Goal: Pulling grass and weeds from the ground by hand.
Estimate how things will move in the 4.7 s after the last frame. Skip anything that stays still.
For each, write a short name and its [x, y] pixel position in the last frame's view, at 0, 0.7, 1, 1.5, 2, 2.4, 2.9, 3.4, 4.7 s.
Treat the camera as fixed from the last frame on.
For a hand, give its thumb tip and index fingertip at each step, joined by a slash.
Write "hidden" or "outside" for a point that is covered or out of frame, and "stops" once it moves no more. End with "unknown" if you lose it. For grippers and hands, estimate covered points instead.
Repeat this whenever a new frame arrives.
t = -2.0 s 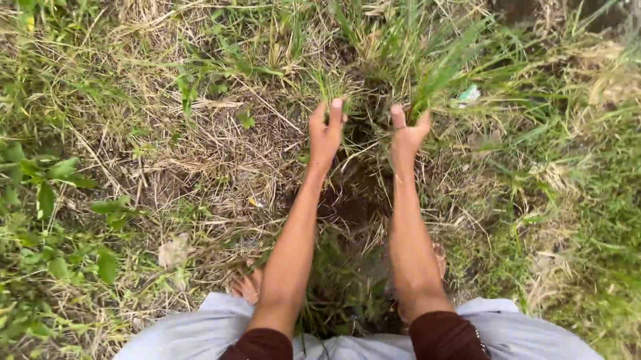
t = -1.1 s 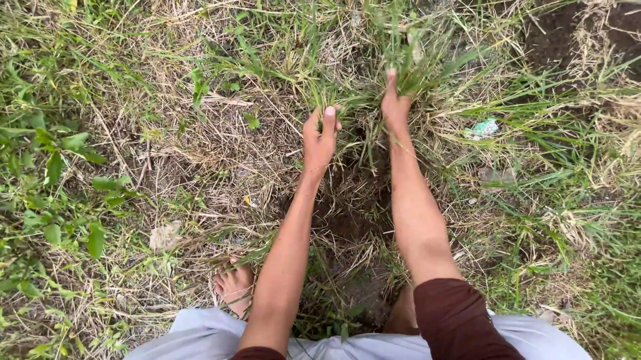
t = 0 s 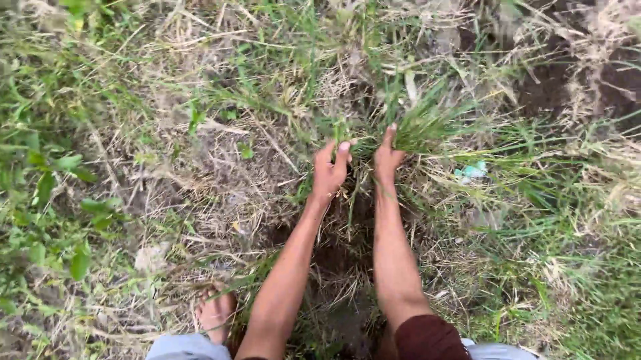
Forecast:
bunch of long green grass: [413, 132] [414, 138] [429, 138] [424, 160] [400, 171] [348, 113] [321, 83] [313, 89] [367, 148]
small tuft of green grass: [338, 133] [332, 132] [339, 131] [320, 141] [243, 130] [230, 101] [260, 94] [257, 107] [324, 133]
left hand: [348, 143]/[356, 139] [340, 143]/[347, 139] [345, 143]/[353, 141] [328, 156]/[339, 152] [256, 142]/[269, 135] [236, 113]/[248, 106] [265, 104]/[276, 98] [265, 118]/[276, 112] [323, 146]/[332, 135]
right hand: [392, 127]/[397, 124] [390, 131]/[389, 126] [400, 144]/[413, 142] [408, 163]/[420, 155] [369, 170]/[366, 181] [323, 112]/[320, 119] [306, 97]/[315, 87] [317, 94]/[312, 97] [319, 179]/[357, 147]

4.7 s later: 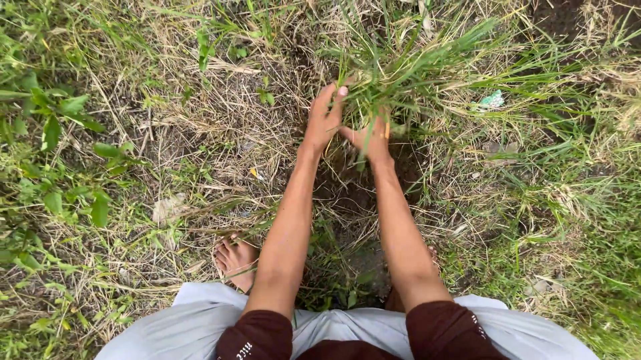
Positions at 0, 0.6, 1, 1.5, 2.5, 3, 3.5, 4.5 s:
bunch of long green grass: [389, 92] [404, 90] [449, 146] hidden hidden hidden hidden hidden
left hand: [343, 90]/[350, 79] [376, 99]/[389, 85] [409, 141]/[418, 122] unknown
right hand: [335, 134]/[375, 94] [365, 114]/[376, 100] [403, 161]/[404, 158] unknown

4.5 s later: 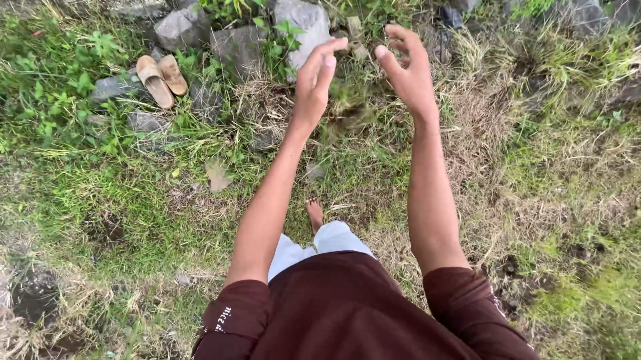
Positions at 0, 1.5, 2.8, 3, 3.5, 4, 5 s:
left hand: [333, 58]/[345, 42] [532, 315]/[541, 319] outside outside [479, 274]/[478, 277] [447, 259]/[451, 254] [451, 265]/[445, 267]
right hand: [379, 53]/[391, 25] outside outside outside [485, 316]/[487, 314] [459, 279]/[464, 282] [454, 277]/[449, 274]

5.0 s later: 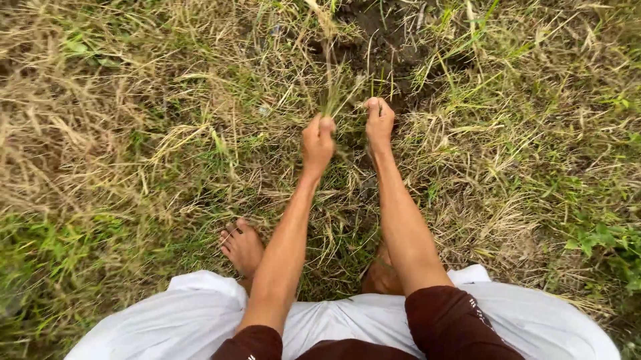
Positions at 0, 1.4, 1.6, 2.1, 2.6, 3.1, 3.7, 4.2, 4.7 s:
thin tuft of grass stalks: [330, 102] [191, 58] [191, 54] [201, 62] [204, 67] [238, 68] [270, 72] [264, 61] [250, 32]
left hand: [330, 117]/[336, 130] [194, 79]/[205, 75] [193, 75]/[205, 71] [202, 80]/[212, 78] [213, 84]/[226, 80] [246, 89]/[258, 85] [278, 96]/[284, 96] [264, 78]/[276, 77] [257, 56]/[268, 53]
right hand: [373, 96]/[365, 106] [245, 45]/[244, 60] [221, 43]/[221, 53] [218, 56]/[225, 63] [258, 69]/[259, 83] [332, 71]/[326, 82] [319, 96]/[341, 71] [334, 88]/[333, 87] [312, 23]/[308, 40]

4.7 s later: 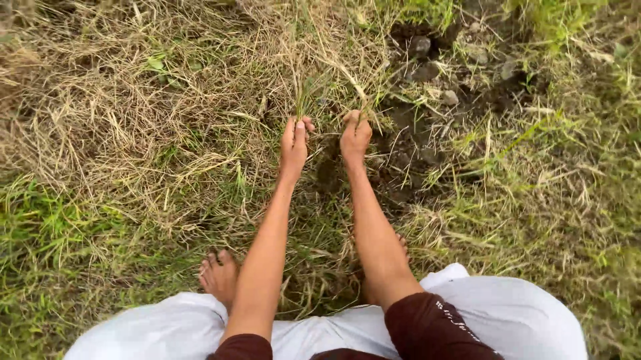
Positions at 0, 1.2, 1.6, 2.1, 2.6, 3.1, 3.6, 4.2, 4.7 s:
thin tuft of grass stalks: [302, 102] [295, 47] [300, 52] [290, 44] [269, 26] [272, 23] [298, 31] [301, 39] [281, 47]
clump of dry grass: [359, 105] [329, 86] [343, 83] [346, 55] [334, 30] [333, 17] [322, 27] [331, 36] [307, 39]
left hand: [301, 122]/[311, 121] [291, 70]/[301, 71] [294, 71]/[303, 71] [286, 65]/[296, 65] [263, 45]/[273, 44] [266, 42]/[272, 42] [286, 47]/[290, 37] [297, 62]/[298, 57] [281, 64]/[275, 58]
right hand: [355, 110]/[347, 119] [331, 102]/[334, 88] [345, 108]/[339, 103] [340, 66]/[333, 85] [335, 44]/[336, 49] [306, 48]/[344, 15] [309, 60]/[326, 49] [316, 67]/[356, 35] [287, 75]/[306, 50]

